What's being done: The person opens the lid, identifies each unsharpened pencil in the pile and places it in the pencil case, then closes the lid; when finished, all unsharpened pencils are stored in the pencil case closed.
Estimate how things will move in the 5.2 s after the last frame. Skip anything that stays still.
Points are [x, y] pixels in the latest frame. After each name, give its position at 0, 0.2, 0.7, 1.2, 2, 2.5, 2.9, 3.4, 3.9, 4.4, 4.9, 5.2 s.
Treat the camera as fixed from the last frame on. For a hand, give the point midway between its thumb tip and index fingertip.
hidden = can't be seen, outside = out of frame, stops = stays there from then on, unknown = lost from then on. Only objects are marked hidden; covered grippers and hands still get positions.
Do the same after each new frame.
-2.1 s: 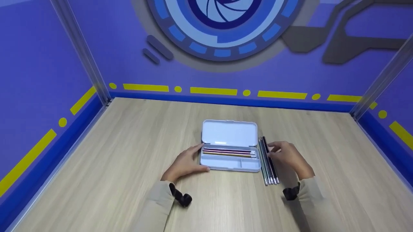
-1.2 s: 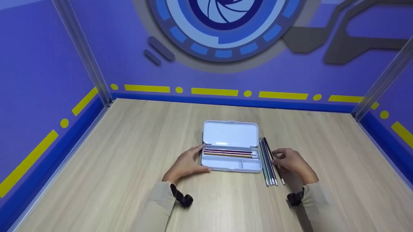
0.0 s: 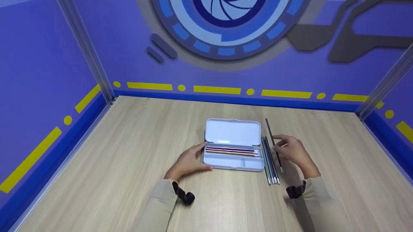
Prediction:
black unsharpened pencil: [274, 145] [270, 141] [257, 136] [246, 135] [236, 154] [236, 150] [235, 149] [233, 149] [233, 151] [233, 154] stops
right hand: [275, 144] [272, 141] [260, 139] [248, 139] [241, 148] [243, 151] [241, 155] [241, 154] [241, 154] [241, 154] [245, 153] [248, 152]

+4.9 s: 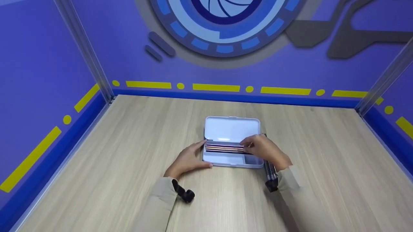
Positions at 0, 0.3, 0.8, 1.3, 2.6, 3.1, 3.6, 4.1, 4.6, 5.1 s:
dark blue unsharpened pencil: hidden hidden hidden [272, 158] [273, 157] [277, 157] [277, 154] [271, 139] [253, 134] [240, 136]
right hand: [245, 150] [248, 150] [255, 149] [263, 147] [274, 155] [276, 155] [276, 151] [271, 138] [254, 136] [241, 139]

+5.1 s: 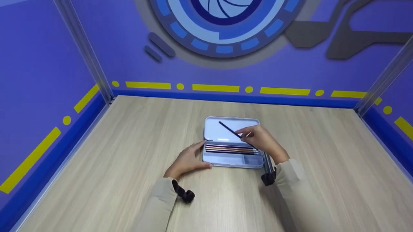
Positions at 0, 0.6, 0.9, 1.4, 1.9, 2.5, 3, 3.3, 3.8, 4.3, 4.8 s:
dark blue unsharpened pencil: [240, 137] [231, 148] stops
right hand: [241, 139] [240, 144] [245, 142] [261, 141] [269, 146] [263, 138] [254, 123] [248, 122] [244, 124] [244, 124] [246, 127]

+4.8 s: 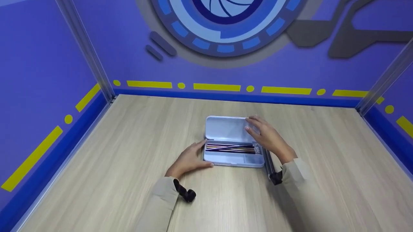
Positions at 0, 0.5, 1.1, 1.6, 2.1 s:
white hinged pencil case: [234, 142] [234, 144] [235, 148] [234, 152] hidden
right hand: [248, 126] [251, 132] [252, 140] [249, 149] unknown

